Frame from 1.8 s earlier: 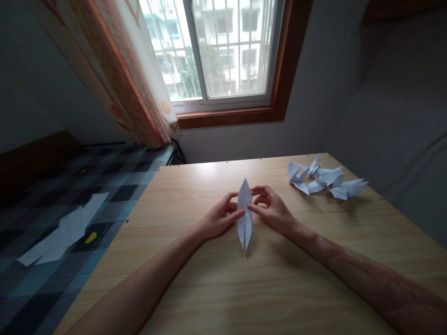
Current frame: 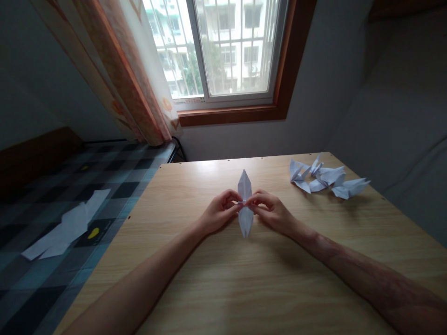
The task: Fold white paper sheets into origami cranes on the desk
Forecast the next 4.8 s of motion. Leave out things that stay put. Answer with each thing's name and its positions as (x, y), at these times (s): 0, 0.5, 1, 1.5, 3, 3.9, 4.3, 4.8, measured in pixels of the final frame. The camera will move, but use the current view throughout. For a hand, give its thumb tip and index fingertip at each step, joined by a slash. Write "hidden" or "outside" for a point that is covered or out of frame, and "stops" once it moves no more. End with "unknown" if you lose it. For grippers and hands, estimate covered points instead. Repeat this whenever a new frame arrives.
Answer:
left hand: (246, 206)/(242, 203) (247, 214)/(245, 200) (244, 208)/(243, 195) (246, 209)/(240, 192) (245, 204)/(240, 206) (246, 209)/(246, 203) (247, 210)/(243, 199) (244, 205)/(243, 203)
right hand: (250, 206)/(246, 206) (247, 207)/(254, 202) (245, 206)/(253, 203) (246, 205)/(248, 206) (247, 203)/(249, 209) (245, 213)/(245, 203) (246, 209)/(247, 203) (251, 203)/(252, 204)

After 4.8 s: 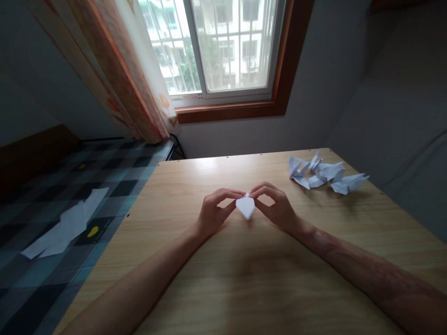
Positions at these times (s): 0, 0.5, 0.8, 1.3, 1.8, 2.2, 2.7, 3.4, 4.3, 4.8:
white paper origami crane: (246, 205) (244, 217) (243, 216) (244, 201) (243, 201) (243, 202) (246, 204) (247, 205) (246, 202) (245, 200)
left hand: (243, 201)/(242, 200) (238, 212)/(245, 213) (239, 218)/(242, 215) (243, 205)/(239, 209) (242, 205)/(237, 202) (243, 207)/(244, 202) (244, 208)/(248, 204) (245, 216)/(247, 209) (240, 201)/(239, 205) (241, 203)/(239, 199)
right hand: (250, 200)/(251, 201) (254, 212)/(249, 212) (251, 222)/(246, 213) (248, 206)/(250, 209) (248, 205)/(254, 206) (248, 205)/(246, 206) (249, 205)/(248, 205) (254, 205)/(249, 200) (250, 202)/(249, 195) (250, 197)/(251, 191)

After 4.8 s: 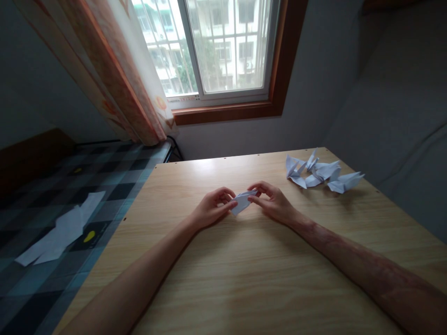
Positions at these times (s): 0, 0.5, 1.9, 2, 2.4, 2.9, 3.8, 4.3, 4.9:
left hand: (238, 204)/(237, 200) (236, 202)/(232, 198) (237, 203)/(237, 198) (237, 203)/(238, 199) (239, 213)/(238, 201) (239, 213)/(242, 212) (237, 200)/(233, 200) (241, 205)/(240, 207) (240, 207)/(243, 204)
right hand: (248, 198)/(248, 192) (249, 195)/(254, 189) (252, 194)/(253, 196) (252, 195)/(253, 197) (255, 194)/(254, 194) (255, 195)/(253, 194) (244, 201)/(241, 203) (242, 203)/(242, 204) (243, 206)/(242, 204)

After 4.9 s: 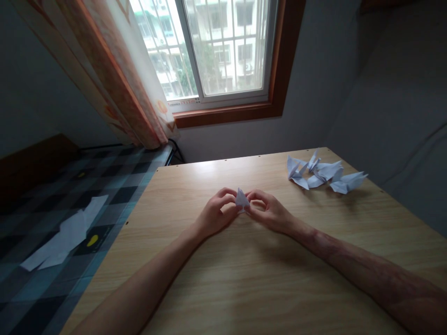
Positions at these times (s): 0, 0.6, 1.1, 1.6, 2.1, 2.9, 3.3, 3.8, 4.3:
white paper origami crane: (242, 200) (241, 203) (242, 202) (241, 205) (243, 211) (241, 220) (243, 214) (245, 204) (241, 199)
left hand: (242, 209)/(244, 206) (243, 211)/(243, 213) (241, 208)/(240, 210) (242, 209)/(239, 189) (243, 210)/(242, 209) (244, 211)/(241, 214) (248, 218)/(242, 220) (247, 214)/(239, 220) (233, 195)/(233, 195)
right hand: (245, 208)/(244, 206) (245, 210)/(250, 213) (245, 208)/(247, 209) (245, 210)/(248, 198) (244, 209)/(245, 212) (245, 207)/(254, 220) (247, 202)/(249, 211) (251, 194)/(255, 202) (246, 207)/(247, 212)

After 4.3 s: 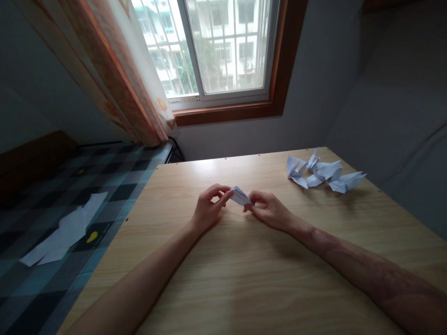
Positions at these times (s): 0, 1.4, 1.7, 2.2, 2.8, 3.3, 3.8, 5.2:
white paper origami crane: (240, 197) (244, 211) (245, 213) (245, 214) (240, 201) (246, 205) (242, 205) (243, 199)
left hand: (233, 193)/(233, 193) (241, 203)/(241, 206) (240, 202)/(241, 205) (240, 204)/(240, 208) (235, 195)/(233, 199) (248, 215)/(245, 210) (244, 214)/(243, 212) (237, 203)/(235, 206)
right hand: (245, 205)/(246, 210) (243, 207)/(243, 211) (243, 208)/(243, 212) (242, 210)/(243, 214) (245, 205)/(247, 207) (244, 216)/(249, 214) (242, 220)/(244, 217) (253, 205)/(254, 207)

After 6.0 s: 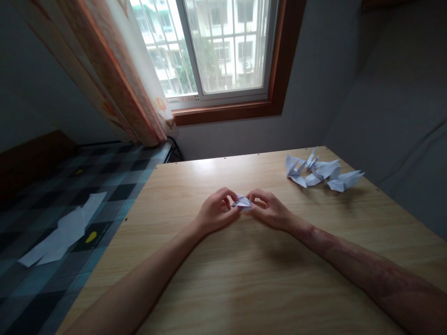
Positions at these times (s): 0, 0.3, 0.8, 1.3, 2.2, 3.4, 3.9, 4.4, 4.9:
white paper origami crane: (242, 202) (239, 202) (236, 196) (236, 192) (237, 191) (236, 195) (238, 196) (241, 204) (241, 210)
left hand: (241, 208)/(237, 203) (236, 200)/(231, 206) (228, 187)/(227, 199) (223, 184)/(222, 195) (225, 187)/(223, 197) (231, 201)/(232, 200) (234, 201)/(236, 200) (239, 202)/(239, 207) (243, 206)/(243, 210)
right hand: (248, 207)/(251, 209) (250, 207)/(252, 210) (253, 199)/(257, 203) (257, 194)/(261, 199) (260, 187)/(259, 198) (253, 194)/(259, 205) (248, 205)/(250, 219) (247, 200)/(245, 198) (248, 203)/(247, 202)

